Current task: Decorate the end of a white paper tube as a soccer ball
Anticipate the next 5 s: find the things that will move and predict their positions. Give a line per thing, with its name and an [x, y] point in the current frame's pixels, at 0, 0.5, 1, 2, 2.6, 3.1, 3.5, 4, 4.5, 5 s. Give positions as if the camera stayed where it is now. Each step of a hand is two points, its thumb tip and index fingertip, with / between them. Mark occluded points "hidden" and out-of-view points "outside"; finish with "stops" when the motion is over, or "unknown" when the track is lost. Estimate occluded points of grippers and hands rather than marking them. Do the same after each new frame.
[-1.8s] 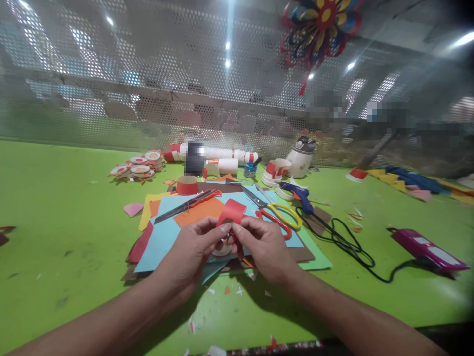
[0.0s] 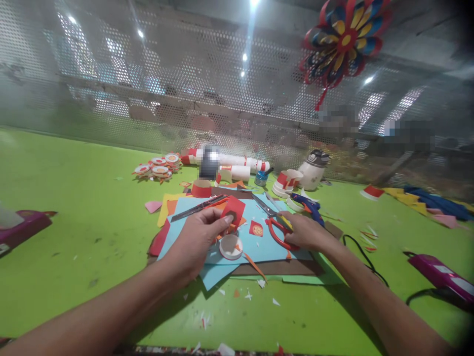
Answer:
small red paper piece with a coin: [233, 212] [232, 210] [229, 208] [229, 211] [227, 209] [223, 205] [224, 205] stops
large scissors with red and yellow handles: [276, 218] [279, 214] [278, 210] [283, 219] [287, 240] [292, 246] [286, 249] stops
left hand: [238, 216]/[228, 224] [238, 215]/[229, 221] [236, 214]/[229, 217] [237, 218]/[224, 220] [234, 212]/[221, 216] [230, 208]/[220, 214] [231, 209]/[222, 215] [232, 210]/[223, 217] stops
right hand: [290, 236]/[279, 216] [289, 228]/[287, 210] [283, 231]/[274, 206] [276, 233]/[271, 223] [282, 250]/[277, 245] [290, 260]/[281, 246] [282, 263]/[273, 249] [280, 262]/[275, 256] [281, 261]/[275, 257] [284, 260]/[279, 259]

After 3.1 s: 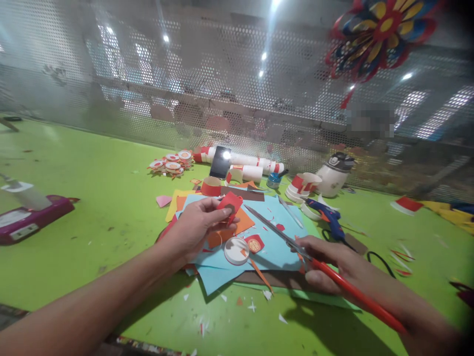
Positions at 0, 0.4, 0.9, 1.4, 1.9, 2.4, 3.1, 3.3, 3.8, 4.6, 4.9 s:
large scissors with red and yellow handles: [305, 258] [298, 261] [296, 262] stops
right hand: [302, 274]/[293, 256] [292, 276]/[283, 259] [291, 275]/[285, 267] [292, 274]/[284, 267] [296, 275]/[290, 271] [295, 277]/[287, 268] [295, 282]/[287, 270] [295, 281]/[287, 269] [295, 281]/[287, 271] stops

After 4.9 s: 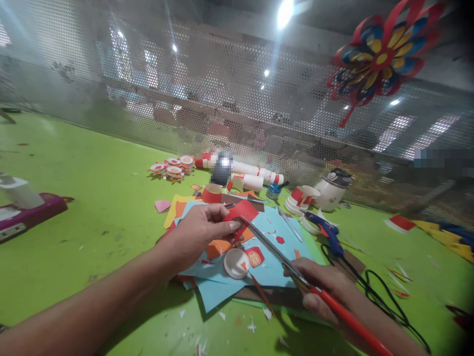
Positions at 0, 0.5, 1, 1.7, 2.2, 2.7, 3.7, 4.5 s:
large scissors with red and yellow handles: [302, 283] [304, 284] [303, 284] [292, 275] [293, 277] [299, 286] stops
left hand: [248, 226]/[240, 228] [246, 227]/[238, 229] [246, 228]/[238, 230] [243, 215]/[237, 218] [246, 221]/[237, 224] [247, 233]/[238, 234] stops
right hand: [299, 296]/[288, 289] [298, 298]/[286, 288] [298, 298]/[289, 290] [291, 289]/[281, 282] [296, 294]/[278, 283] [300, 306]/[285, 297] [304, 307]/[282, 295] [303, 307]/[282, 299]

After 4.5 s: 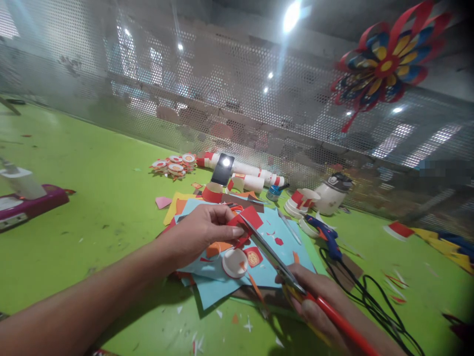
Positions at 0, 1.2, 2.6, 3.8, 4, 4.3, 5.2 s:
small red paper piece with a coin: [247, 222] [247, 221] [242, 227] [234, 213] [234, 211] [231, 209] [233, 205]
large scissors with red and yellow handles: [298, 288] [295, 288] [295, 289] [290, 276] [288, 275] [287, 270] [275, 280]
left hand: [247, 232]/[235, 233] [248, 232]/[236, 232] [250, 236]/[239, 238] [241, 213]/[237, 218] [240, 212]/[238, 216] [238, 209]/[235, 214] [241, 205]/[240, 205]
right hand: [301, 306]/[280, 299] [292, 301]/[277, 291] [292, 304]/[276, 296] [289, 290]/[273, 276] [284, 286]/[270, 275] [280, 280]/[267, 269] [268, 288]/[255, 287]

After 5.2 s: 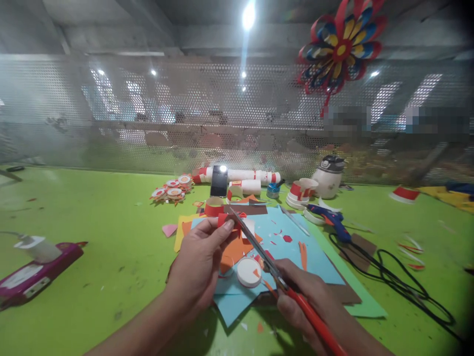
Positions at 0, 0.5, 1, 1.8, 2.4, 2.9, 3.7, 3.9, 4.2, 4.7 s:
small red paper piece with a coin: [229, 222] [230, 224] [231, 225] [230, 225] [231, 227] [232, 228] [253, 275] [256, 282] [259, 287] [257, 287]
large scissors with red and yellow handles: [282, 284] [281, 284] [281, 287] [283, 288] [283, 288] [292, 274] [383, 328] [389, 338] [389, 343] [379, 341]
left hand: [236, 221]/[235, 220] [240, 222]/[238, 225] [240, 223]/[238, 226] [241, 224]/[237, 229] [241, 223]/[238, 228] [243, 226]/[238, 232] [261, 287]/[254, 282] [268, 298]/[260, 298] [274, 304]/[266, 304] [270, 301]/[264, 303]
right hand: [274, 294]/[268, 294] [270, 296]/[265, 289] [269, 295]/[264, 288] [266, 297]/[266, 292] [267, 295]/[265, 290] [280, 279]/[274, 269] outside/[340, 313] outside/[342, 323] outside/[349, 322] outside/[327, 323]

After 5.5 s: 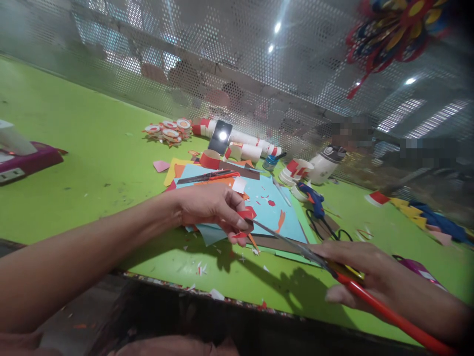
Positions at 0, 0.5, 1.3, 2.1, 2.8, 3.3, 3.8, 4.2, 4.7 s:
small red paper piece with a coin: [245, 219] [244, 219] [244, 218] [248, 225] [257, 217] [264, 211] [260, 211] stops
large scissors with red and yellow handles: [330, 269] [329, 268] [326, 260] [277, 220] [285, 210] [293, 205] [289, 207] stops
left hand: [255, 230]/[252, 231] [253, 230]/[250, 231] [253, 230]/[248, 229] [248, 238]/[246, 240] [259, 228]/[258, 225] [264, 221]/[263, 221] [269, 214]/[261, 224] [262, 205]/[263, 221] [268, 219]/[256, 226]
right hand: [317, 289]/[299, 252] [317, 291]/[298, 255] [319, 277]/[305, 249] [254, 235]/[257, 212] [259, 225]/[266, 206] [271, 213]/[275, 198] [266, 213]/[271, 199] [266, 213]/[270, 199] [261, 218]/[269, 200]

